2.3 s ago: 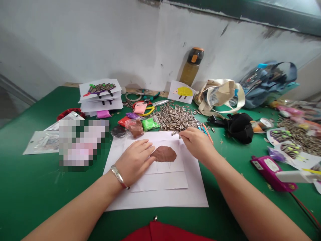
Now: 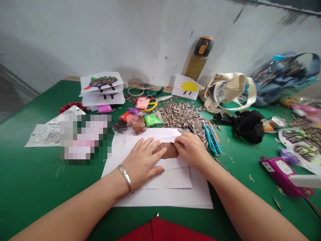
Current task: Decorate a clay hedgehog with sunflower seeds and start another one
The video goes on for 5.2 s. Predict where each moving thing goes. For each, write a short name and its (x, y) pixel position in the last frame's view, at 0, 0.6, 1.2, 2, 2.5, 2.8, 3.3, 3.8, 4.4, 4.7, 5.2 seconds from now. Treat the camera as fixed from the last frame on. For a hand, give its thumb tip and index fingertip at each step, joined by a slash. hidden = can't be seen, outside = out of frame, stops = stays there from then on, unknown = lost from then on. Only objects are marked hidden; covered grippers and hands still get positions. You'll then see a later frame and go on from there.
single striped sunflower seed: (173, 143) (175, 144) (176, 147) (173, 142) (170, 142) (168, 140) hidden hidden (168, 140) (176, 153) (174, 154)
left hand: (162, 167)/(166, 150) (161, 167)/(165, 150) (161, 167)/(166, 150) (161, 168)/(166, 150) (162, 168)/(166, 151) (162, 169)/(166, 150) (163, 168)/(166, 150) (163, 169)/(167, 150) (157, 158)/(157, 145) (158, 159)/(158, 143) (158, 159)/(159, 142)
right hand: (178, 141)/(177, 147) (180, 143)/(181, 149) (182, 146)/(181, 151) (178, 140)/(178, 146) (175, 139)/(177, 144) (173, 139)/(174, 142) (166, 143)/(168, 143) (164, 144)/(167, 143) (174, 139)/(170, 141) (181, 151)/(174, 153) (178, 152)/(175, 155)

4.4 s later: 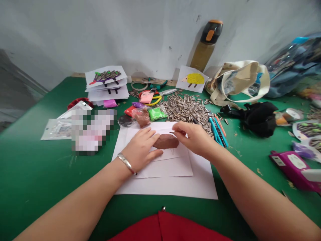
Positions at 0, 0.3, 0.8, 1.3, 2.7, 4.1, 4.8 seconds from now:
single striped sunflower seed: (172, 133) (180, 145) (178, 146) (177, 145) (180, 145) hidden hidden
left hand: (162, 150)/(162, 138) (162, 151)/(163, 136) (162, 151)/(163, 135) (162, 151)/(163, 135) (162, 151)/(163, 136) (166, 154)/(164, 137) (166, 155)/(164, 135)
right hand: (178, 132)/(174, 134) (185, 144)/(179, 146) (182, 145)/(179, 148) (183, 145)/(180, 149) (185, 145)/(181, 148) (168, 150)/(166, 152) (166, 150)/(163, 152)

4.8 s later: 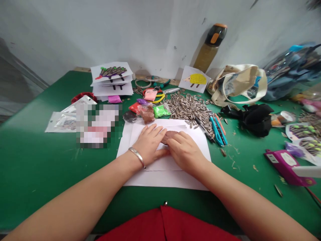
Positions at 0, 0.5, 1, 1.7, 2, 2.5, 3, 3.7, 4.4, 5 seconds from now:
single striped sunflower seed: hidden hidden (171, 130) (167, 130) hidden hidden hidden (178, 131) (179, 132) (181, 134)
right hand: (170, 145)/(166, 147) (168, 144)/(162, 143) (176, 129)/(173, 133) (171, 128)/(168, 132) (176, 127)/(173, 131) (176, 127)/(173, 131) (175, 128)/(173, 133) (182, 129)/(179, 133) (184, 131)/(181, 135) (187, 134)/(184, 137)

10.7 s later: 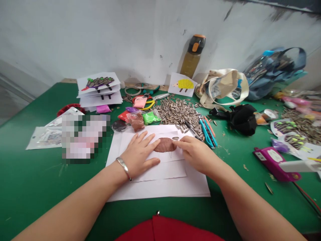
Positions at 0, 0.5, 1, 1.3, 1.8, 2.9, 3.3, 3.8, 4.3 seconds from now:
right hand: (184, 149)/(171, 144) (184, 148)/(172, 142) (182, 151)/(171, 148) (183, 153)/(171, 149) (183, 155)/(172, 152) (178, 156)/(167, 153) (178, 158)/(166, 154) (178, 157)/(167, 155) (179, 153)/(170, 149)

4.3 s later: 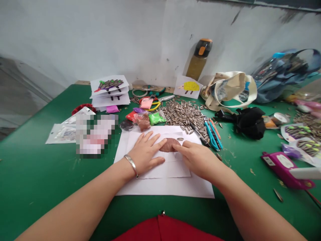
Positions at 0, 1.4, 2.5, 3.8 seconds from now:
right hand: (184, 154)/(175, 149) (187, 155)/(176, 144) (185, 150)/(175, 140) (174, 159)/(162, 150)

